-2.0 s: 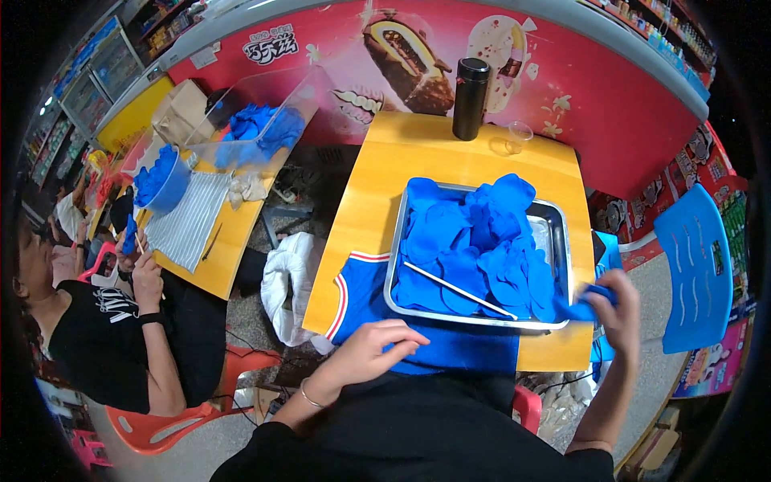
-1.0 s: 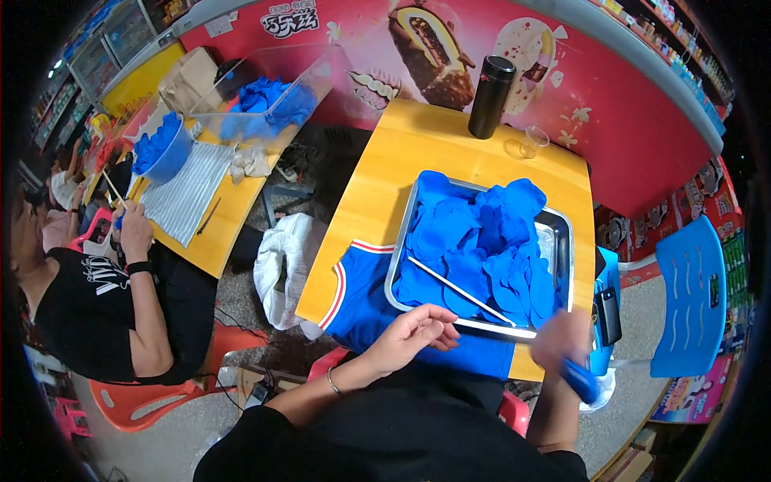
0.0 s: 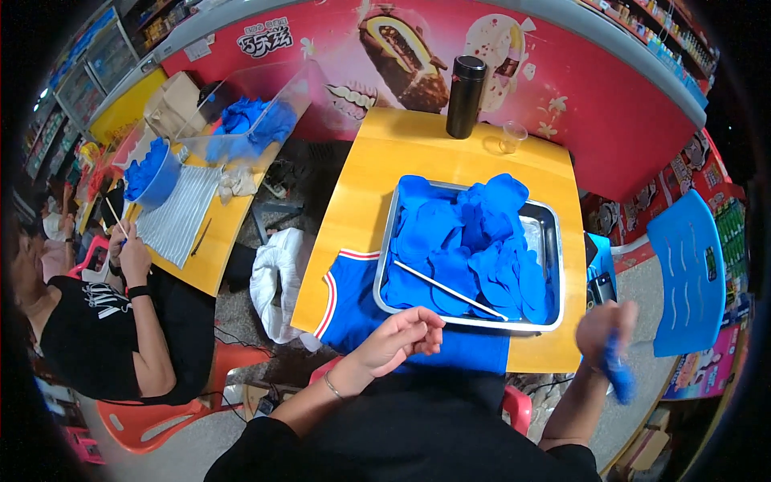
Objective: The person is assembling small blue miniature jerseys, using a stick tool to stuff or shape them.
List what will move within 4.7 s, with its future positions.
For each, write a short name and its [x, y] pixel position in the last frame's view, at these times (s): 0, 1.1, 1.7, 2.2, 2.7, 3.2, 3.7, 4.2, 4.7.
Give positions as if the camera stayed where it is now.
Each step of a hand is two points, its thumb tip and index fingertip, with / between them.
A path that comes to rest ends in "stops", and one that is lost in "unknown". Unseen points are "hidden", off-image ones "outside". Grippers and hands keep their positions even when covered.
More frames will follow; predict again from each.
small blue fabric piece: [618, 371] [432, 309] [478, 290] [475, 297] [450, 311] [573, 384] [485, 297] [454, 326] [442, 333]
left hand: [428, 322]/[443, 321] [418, 294]/[440, 276] [419, 300]/[443, 282] [404, 284]/[455, 279] [412, 286]/[459, 283] [403, 285]/[457, 279] [414, 287]/[461, 278] [448, 337]/[450, 311] [439, 338]/[441, 315]
right hand: [576, 307]/[579, 310] [430, 330]/[440, 295] [478, 296]/[495, 282] [471, 311]/[488, 292] [461, 295]/[471, 268] [506, 328]/[515, 303] [482, 289]/[491, 273] [473, 318]/[471, 292] [457, 345]/[467, 324]

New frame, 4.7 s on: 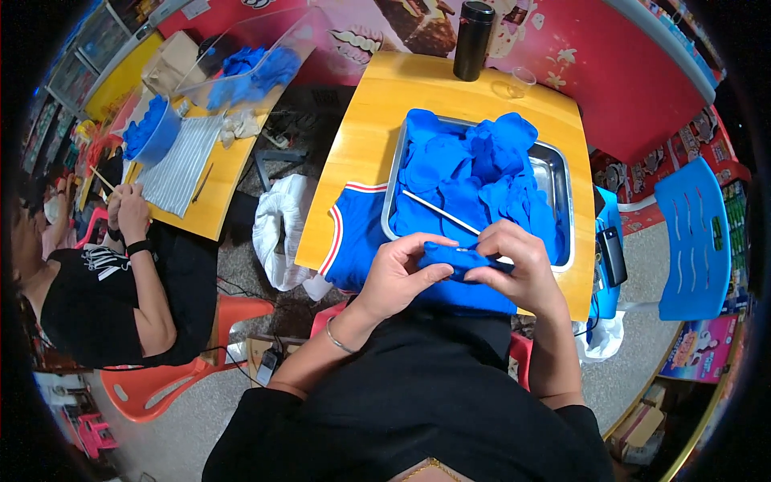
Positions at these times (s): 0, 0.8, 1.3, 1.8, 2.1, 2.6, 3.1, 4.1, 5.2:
small blue fabric piece: [455, 260] [441, 226] [431, 219] [379, 221] [378, 219] [381, 218] [380, 219] [383, 206] [382, 205]
thin pale stick tool: [457, 222] [457, 222] [457, 222] [454, 218] [454, 207] [445, 226] [443, 228] [421, 232] [418, 230]
left hand: [452, 266]/[454, 242] [445, 234]/[446, 213] [435, 227]/[434, 206] [353, 196]/[381, 190] [345, 193]/[381, 178] [348, 190]/[383, 175] [349, 190]/[384, 176] [373, 195]/[388, 173] [372, 189]/[369, 172]
right hand: [471, 274]/[482, 250] [466, 244]/[483, 229] [452, 235]/[466, 220] [471, 227]/[472, 217] [486, 219]/[481, 206] [474, 240]/[469, 226] [486, 237]/[479, 226] [446, 251]/[444, 241] [433, 248]/[431, 239]

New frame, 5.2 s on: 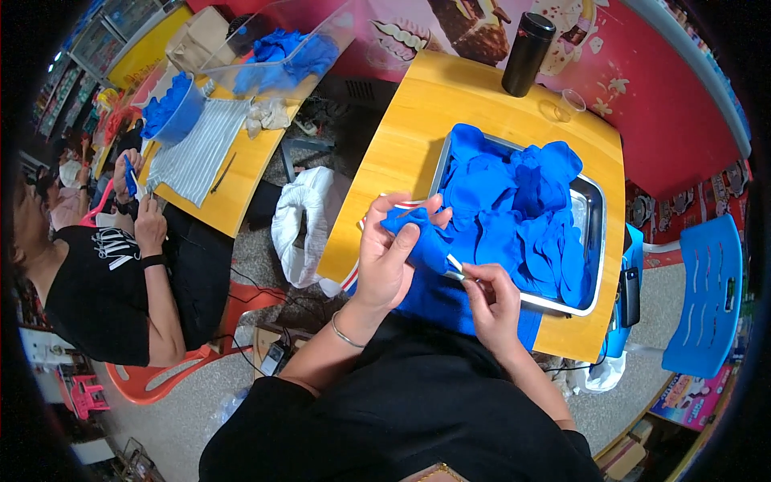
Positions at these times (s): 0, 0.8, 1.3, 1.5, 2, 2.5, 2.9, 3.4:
small blue fabric piece: [423, 241] [413, 245] [411, 242] [414, 243] [407, 243] [408, 233] stops
thin pale stick tool: [452, 260] [440, 266] [430, 271] [439, 261] [428, 273] [437, 255] [438, 251] [442, 250]
left hand: [414, 222]/[412, 201] [406, 214]/[425, 201] [402, 220]/[419, 202] [403, 224]/[410, 212] [407, 221]/[398, 226] [411, 205]/[408, 206] [399, 206]/[399, 203] [395, 203]/[393, 196]
right hand: [465, 282]/[464, 272] [458, 281]/[458, 270] [448, 289]/[444, 278] [454, 278]/[456, 266] [445, 288]/[437, 279] [451, 271]/[450, 261] [461, 274]/[459, 261] [469, 269]/[468, 259]

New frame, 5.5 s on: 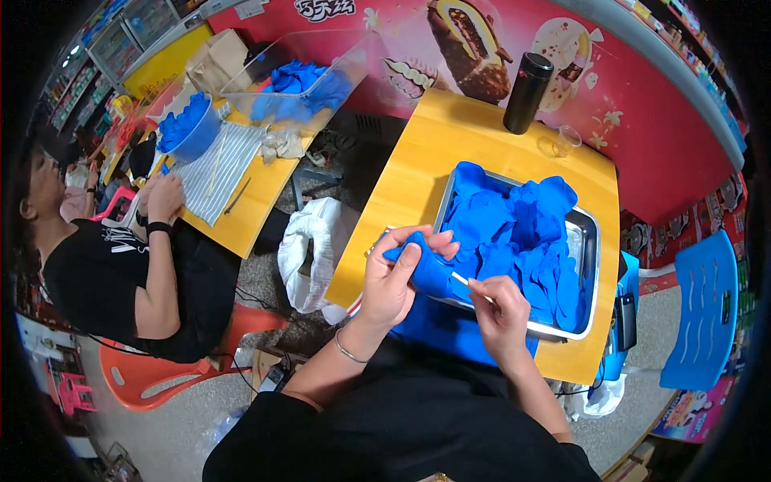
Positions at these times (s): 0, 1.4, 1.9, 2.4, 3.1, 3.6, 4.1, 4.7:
small blue fabric piece: [428, 268] [428, 266] [428, 271] [432, 266] [431, 257] [428, 254] [458, 256] [513, 285]
thin pale stick tool: [458, 278] [450, 286] [445, 292] [455, 286] [451, 278] [509, 250] [502, 303] [502, 303]
left hand: [414, 240]/[431, 224] [423, 247]/[434, 217] [417, 249]/[430, 229] [409, 249]/[433, 225] [422, 238]/[436, 224] [405, 225]/[419, 217] [431, 231]/[447, 220] [466, 269]/[487, 254]
right hand: [475, 290]/[475, 283] [462, 300]/[462, 293] [454, 306]/[456, 299] [465, 302]/[467, 294] [459, 291]/[460, 282] [528, 274]/[526, 259] [461, 270]/[474, 250] [526, 287]/[540, 268]

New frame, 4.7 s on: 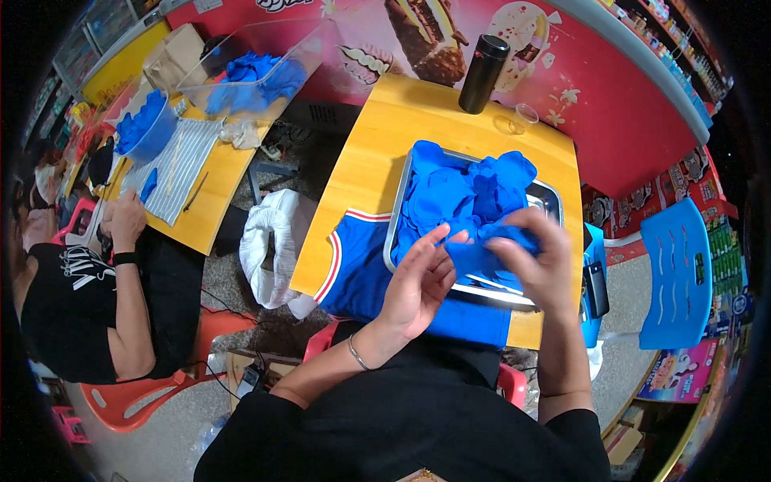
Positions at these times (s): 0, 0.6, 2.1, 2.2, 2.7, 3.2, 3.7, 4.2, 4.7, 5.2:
small blue fabric piece: [484, 251] [564, 324] [449, 281] [440, 289] [425, 309] [419, 309] [420, 307] [424, 305] [424, 310] [433, 306]
left hand: [434, 241]/[453, 225] [411, 231]/[468, 229] [444, 286]/[446, 266] [435, 294]/[437, 276] [414, 310]/[419, 302] [410, 310]/[416, 298] [411, 310]/[418, 299] [412, 312]/[421, 308] [414, 317]/[419, 310] [422, 318]/[418, 311]
right hand: [498, 251]/[510, 232] [540, 289]/[533, 271] [470, 296]/[474, 280] [462, 303]/[466, 290] [440, 318]/[443, 311] [437, 317]/[436, 309] [439, 313]/[440, 309] [443, 317]/[442, 309] [438, 324]/[442, 316] [436, 324]/[442, 315]

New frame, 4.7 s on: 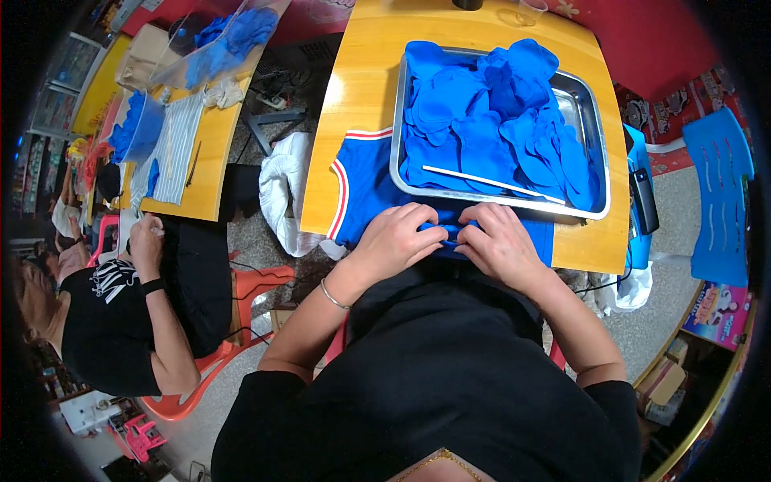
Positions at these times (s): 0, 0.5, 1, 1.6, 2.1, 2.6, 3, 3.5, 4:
small blue fabric piece: [448, 234] [458, 227] [467, 232] [473, 231] [476, 235] [490, 241] [583, 289] [597, 315] hidden
left hand: [438, 243]/[443, 234] [447, 243]/[442, 235] [456, 239]/[445, 234] [458, 239]/[448, 234] [464, 239]/[453, 234] [479, 259]/[471, 253] [543, 278]/[551, 272] [531, 288]/[528, 290] [529, 272]/[519, 284]
right hand: [467, 249]/[470, 239] [465, 249]/[470, 237] [478, 242]/[479, 234] [477, 241]/[483, 234] [480, 240]/[487, 233] [491, 258]/[498, 250] [590, 298]/[595, 291] [603, 317]/[599, 322] [622, 284]/[614, 285]

